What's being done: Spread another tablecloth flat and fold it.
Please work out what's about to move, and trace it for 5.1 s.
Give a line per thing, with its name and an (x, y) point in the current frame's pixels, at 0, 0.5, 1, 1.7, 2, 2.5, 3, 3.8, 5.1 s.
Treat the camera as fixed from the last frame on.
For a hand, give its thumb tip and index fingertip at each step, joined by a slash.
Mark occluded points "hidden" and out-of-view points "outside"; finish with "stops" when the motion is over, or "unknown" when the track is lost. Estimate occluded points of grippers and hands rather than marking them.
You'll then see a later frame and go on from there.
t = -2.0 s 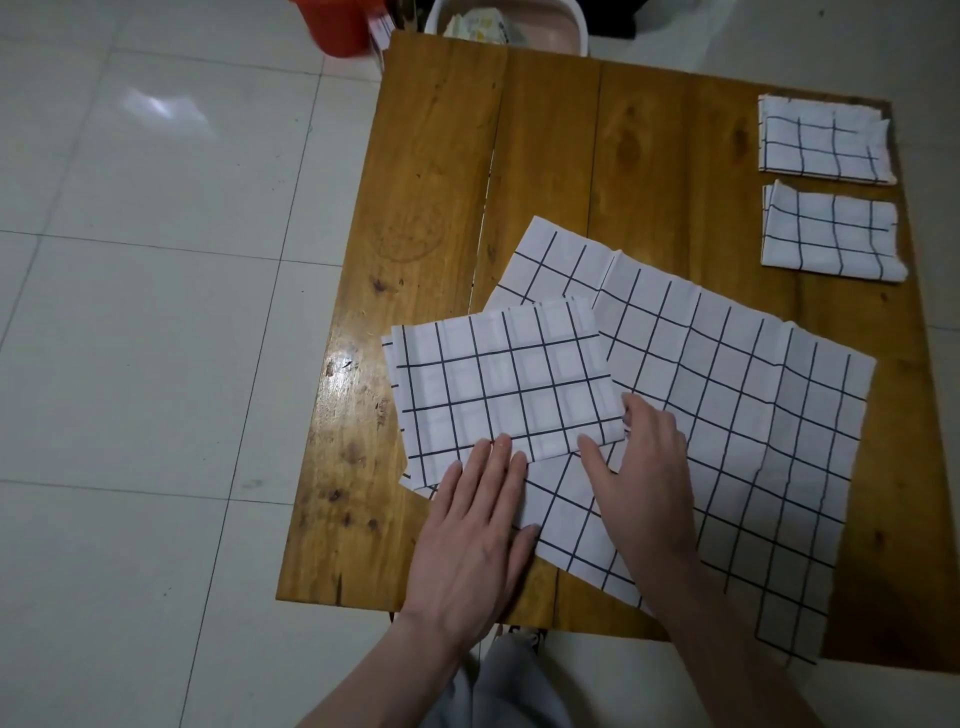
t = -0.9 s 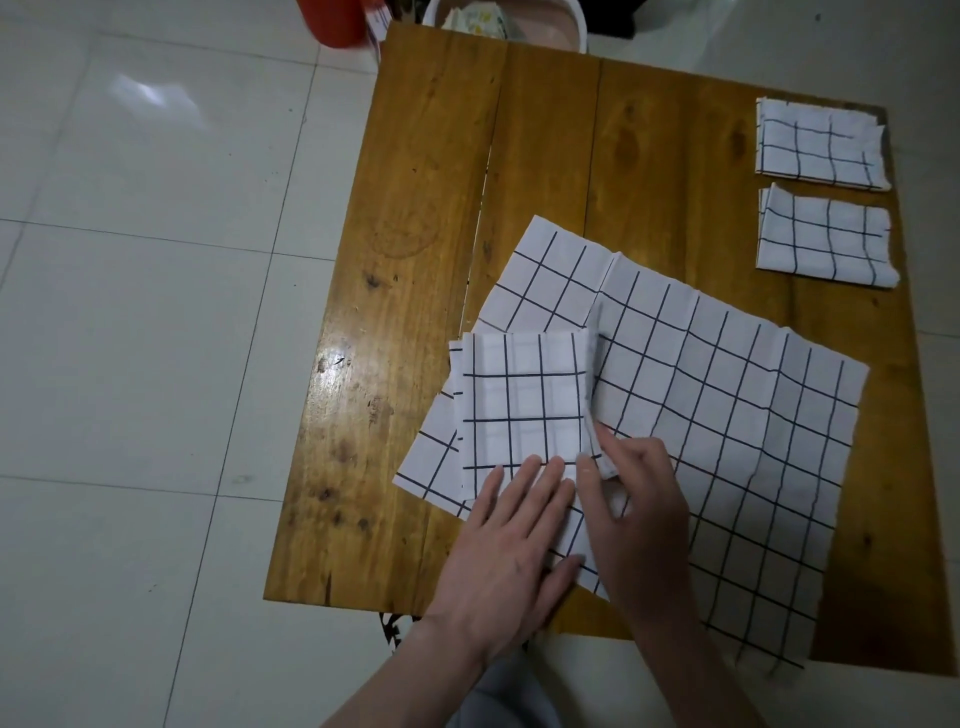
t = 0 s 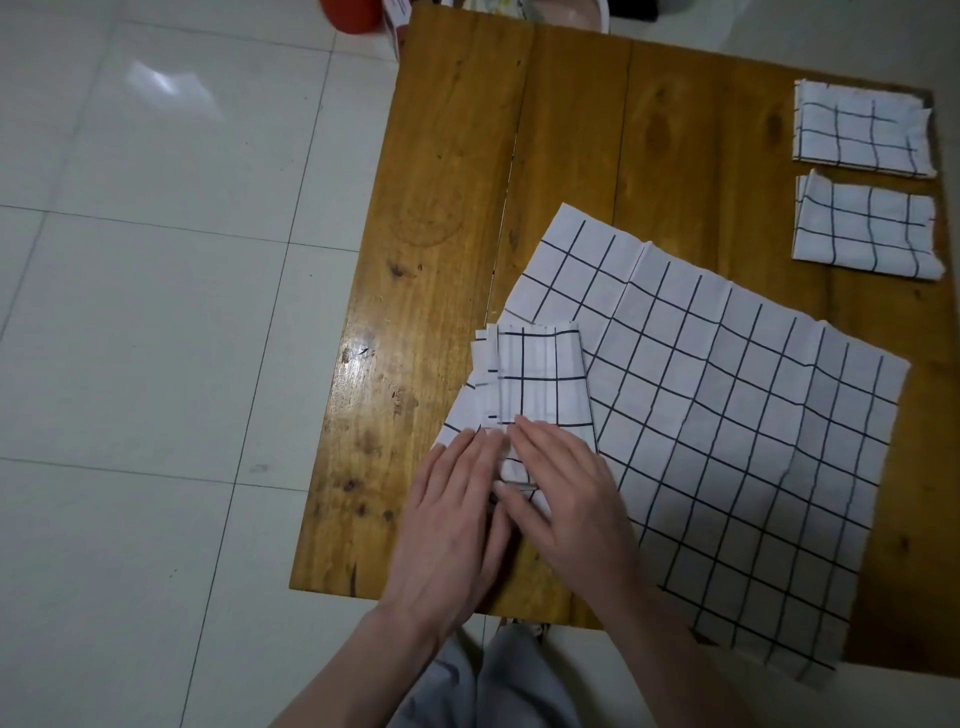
white grid-patterned tablecloth: (535, 405) (534, 405) (539, 399) (548, 399) (548, 394) (546, 394) (546, 393) (546, 389) (551, 405)
left hand: (504, 496)/(497, 436) (518, 519)/(520, 474) (503, 515)/(500, 457) (517, 517)/(505, 450) (509, 499)/(495, 430) (496, 492)/(492, 432) (499, 496)/(489, 430) (500, 415)/(496, 370) (518, 488)/(516, 460)
right hand: (509, 473)/(514, 425) (556, 430)/(539, 401) (577, 434)/(569, 397) (546, 463)/(551, 423) (520, 504)/(527, 446) (521, 509)/(528, 443) (578, 513)/(590, 449) (568, 464)/(573, 412) (566, 385)/(562, 376)

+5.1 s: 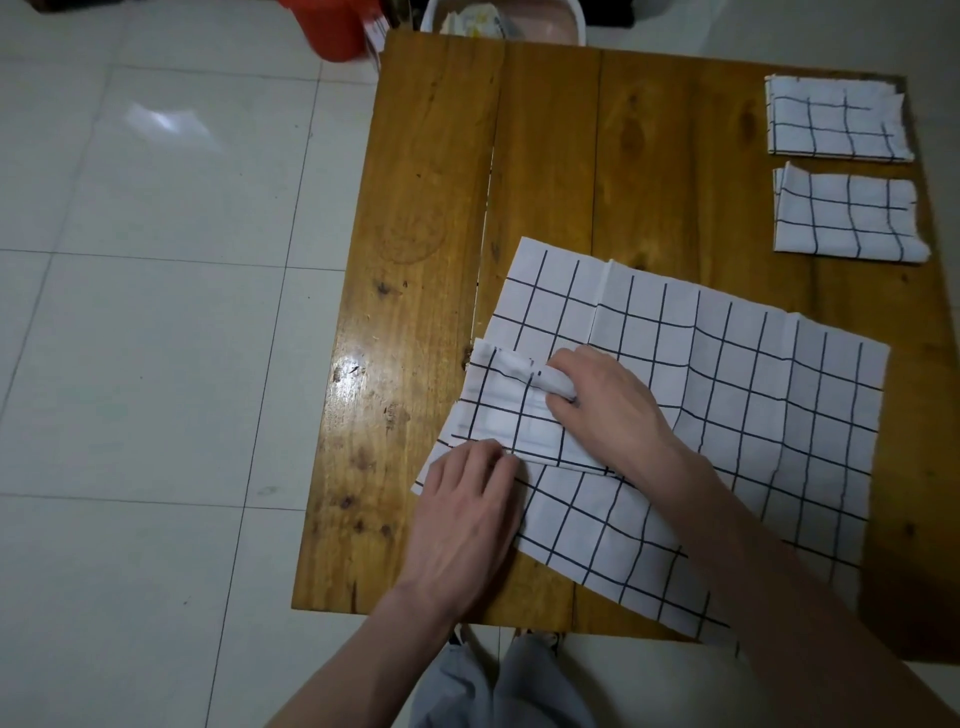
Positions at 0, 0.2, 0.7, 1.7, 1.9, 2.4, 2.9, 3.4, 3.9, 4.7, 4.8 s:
white grid-patterned tablecloth: (540, 411) (539, 403) (531, 369) hidden hidden hidden hidden hidden hidden hidden hidden
left hand: (512, 495)/(509, 467) (503, 504)/(501, 451) (477, 472)/(450, 424) unknown
right hand: (553, 390)/(550, 381) (557, 378)/(557, 377) (554, 364)/(553, 351) unknown

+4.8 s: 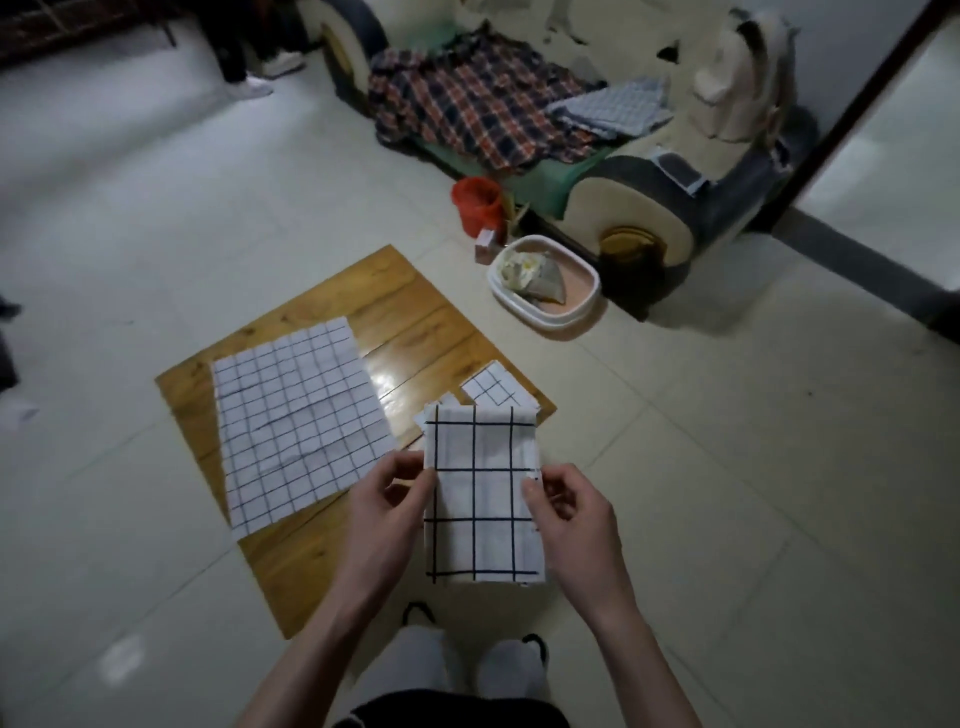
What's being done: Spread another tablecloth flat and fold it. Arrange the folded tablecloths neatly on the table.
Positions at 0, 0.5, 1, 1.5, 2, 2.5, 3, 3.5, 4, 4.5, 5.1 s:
white grid-patterned tablecloth: (483, 492) (401, 451) (383, 436) (384, 458) (398, 466) stops
left hand: (429, 469)/(437, 461) (346, 453)/(344, 438) (339, 445)/(335, 435) (354, 473)/(346, 463) (371, 483)/(362, 474) (375, 483)/(368, 476) (313, 460)/(306, 450) (130, 473)/(101, 466) outside outside outside
right hand: (525, 481)/(524, 491) (436, 424)/(434, 423) (410, 411)/(411, 410) (403, 436)/(401, 435) (414, 452)/(414, 447) (417, 454)/(419, 447) (369, 431)/(370, 414) (200, 410)/(192, 365) outside outside outside

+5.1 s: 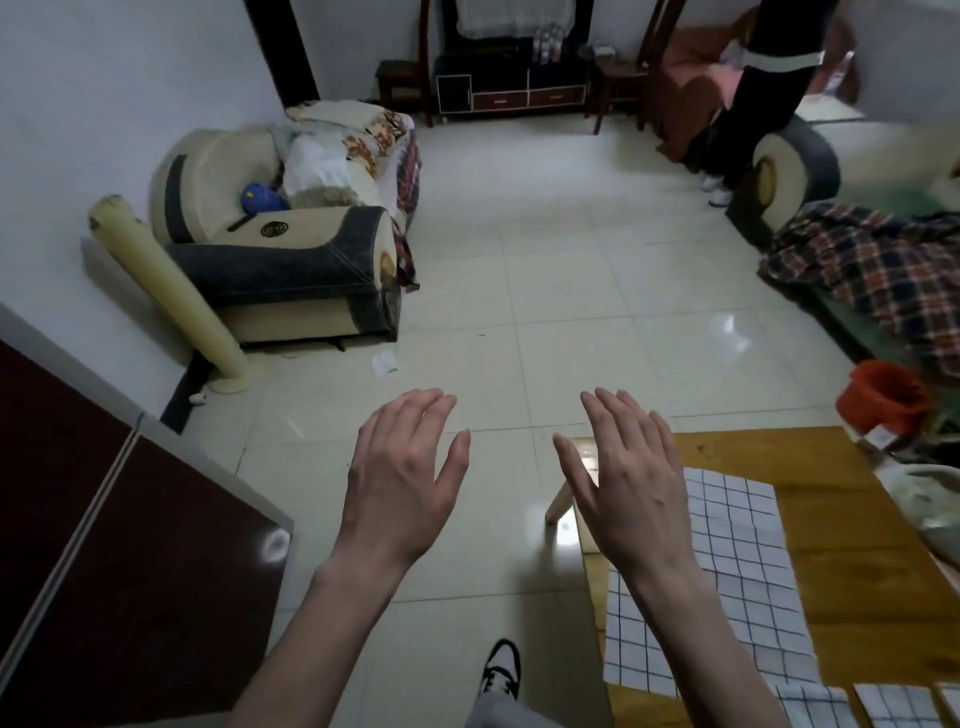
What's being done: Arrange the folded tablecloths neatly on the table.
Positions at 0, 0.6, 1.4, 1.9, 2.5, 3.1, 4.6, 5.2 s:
white grid-patterned tablecloth: (720, 578) (720, 578) (720, 578) (720, 578) (720, 578) (720, 578) (707, 548) (698, 512)
left hand: (455, 433)/(443, 401) (525, 291)/(520, 274) (577, 177)/(586, 167) (666, 174)/(679, 170) (817, 201)/(838, 204) (908, 287)/(928, 308) (721, 519)/(738, 550) (717, 501)/(732, 526)
right hand: (567, 437)/(595, 398) (602, 305)/(631, 287) (622, 200)/(660, 201) (712, 214)/(750, 225) (846, 249)/(888, 277) (893, 299)/(907, 352) (700, 518)/(697, 548) (677, 480)/(681, 506)

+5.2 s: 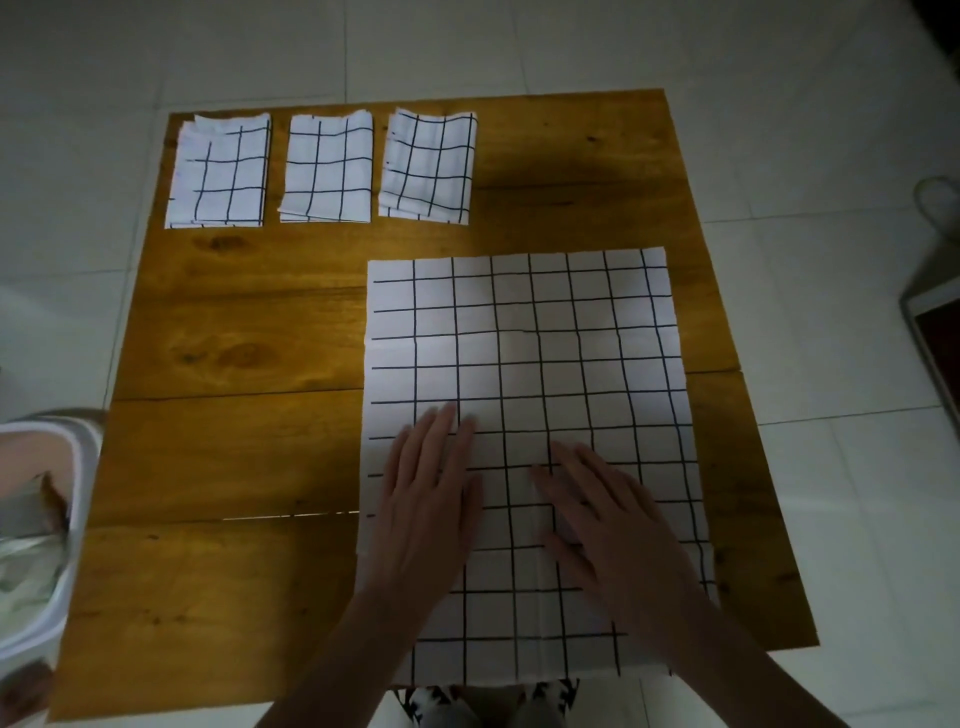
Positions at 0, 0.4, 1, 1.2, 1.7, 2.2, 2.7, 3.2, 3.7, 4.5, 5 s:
white grid-patterned tablecloth: (528, 443) (521, 449) (492, 432) (479, 376) (479, 308) (496, 393) (489, 393) (494, 390) stops
left hand: (471, 475)/(461, 421) (460, 474)/(460, 446) (377, 403)/(376, 402) (326, 323)/(334, 323) (306, 410)/(348, 367) (365, 556)/(394, 496) (506, 586)/(474, 498) (478, 567)/(452, 493) (429, 563)/(398, 494) (416, 561)/(389, 496) (429, 549)/(396, 493)
right hand: (548, 525)/(543, 468) (588, 455)/(582, 430) (609, 372)/(596, 364) (649, 278)/(632, 266) (736, 391)/(690, 334) (679, 525)/(642, 461) (467, 575)/(484, 486) (468, 567)/(485, 484) (508, 554)/(522, 476) (633, 508)/(668, 450) (636, 502)/(668, 450)

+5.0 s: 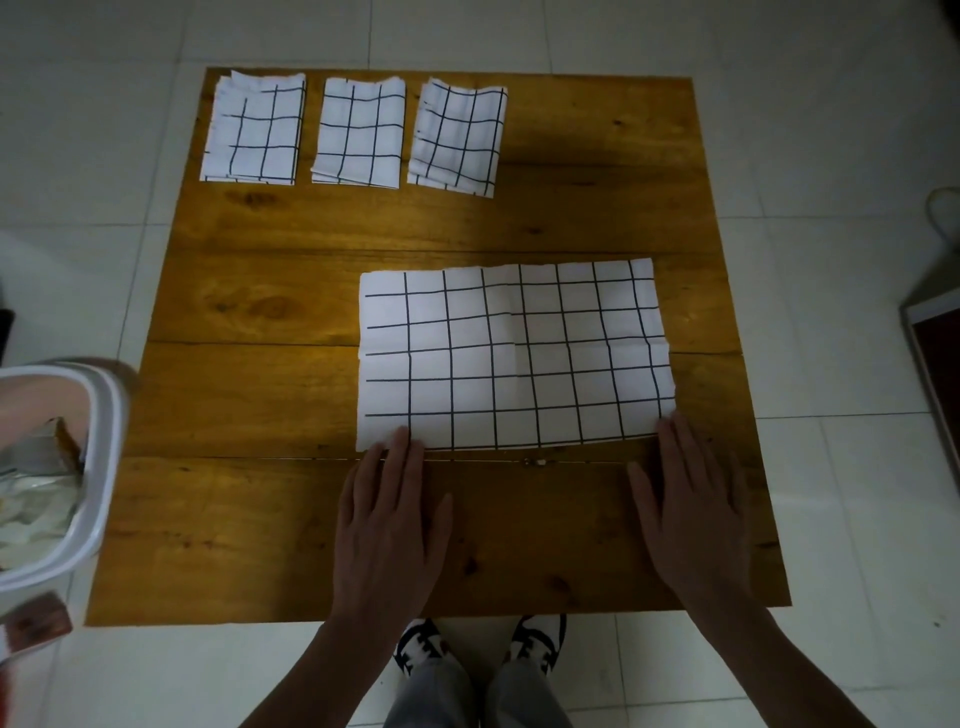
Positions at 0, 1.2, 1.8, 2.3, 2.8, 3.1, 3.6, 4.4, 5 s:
white grid-patterned tablecloth: (514, 354) (513, 380) (533, 387) (489, 379) (435, 380) (427, 393) (432, 389) (452, 369) (469, 363)
left hand: (442, 497)/(412, 446) (545, 517)/(521, 451) (554, 525)/(535, 466) (466, 498)/(441, 436) (417, 511)/(389, 457) (402, 504)/(370, 447) (397, 519)/(387, 469) (400, 459)/(377, 410) (454, 503)/(435, 451)
right hand: (635, 467)/(669, 423) (641, 428)/(680, 404) (653, 427)/(648, 461) (524, 420)/(526, 359) (404, 452)/(402, 403) (386, 469)/(387, 418) (390, 470)/(389, 396) (483, 447)/(503, 402) (447, 501)/(449, 446)

